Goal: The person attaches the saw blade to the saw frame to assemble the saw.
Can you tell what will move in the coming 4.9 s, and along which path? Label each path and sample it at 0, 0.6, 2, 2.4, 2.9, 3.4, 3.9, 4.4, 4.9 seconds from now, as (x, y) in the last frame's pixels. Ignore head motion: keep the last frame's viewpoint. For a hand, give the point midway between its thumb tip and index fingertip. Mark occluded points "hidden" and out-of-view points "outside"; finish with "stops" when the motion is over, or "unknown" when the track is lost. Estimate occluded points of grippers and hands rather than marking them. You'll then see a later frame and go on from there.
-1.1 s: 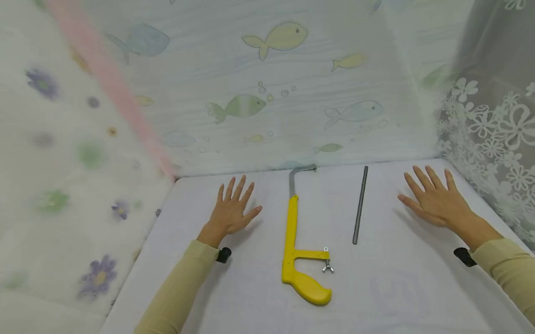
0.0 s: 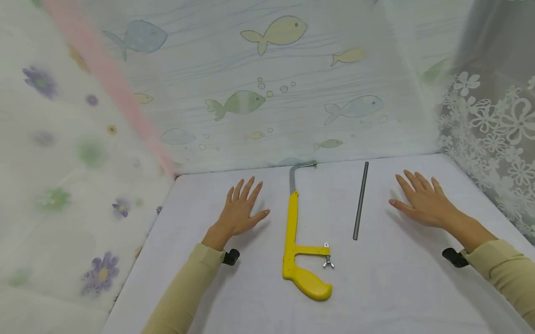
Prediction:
left hand: (263, 196) (268, 199) (288, 210) (294, 217) (303, 228) (309, 241) (314, 249) stops
right hand: (390, 187) (388, 188) (373, 193) (368, 198) (363, 202) (360, 203) (361, 203) (359, 202) (356, 201)

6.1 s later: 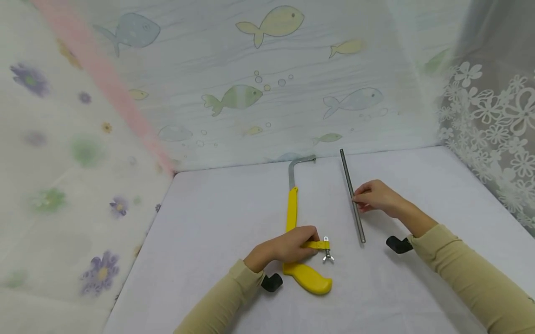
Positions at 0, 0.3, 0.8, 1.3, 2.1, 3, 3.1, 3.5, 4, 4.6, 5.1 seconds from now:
dark metal saw blade: (352, 196) (349, 196) (344, 195) (337, 193) (329, 192) (325, 192) (325, 191) (324, 192) (322, 195) stops
right hand: (350, 198) (347, 198) (341, 199) (334, 197) (326, 195) (323, 196) (323, 196) (321, 197) (320, 198) stops

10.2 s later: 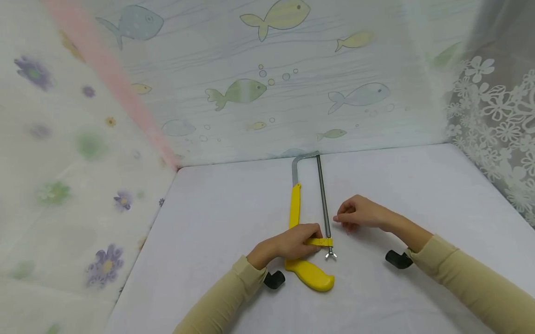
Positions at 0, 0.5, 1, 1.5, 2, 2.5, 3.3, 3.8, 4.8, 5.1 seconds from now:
right hand: (334, 221) (334, 237) (335, 249) (337, 259) (332, 263) stops

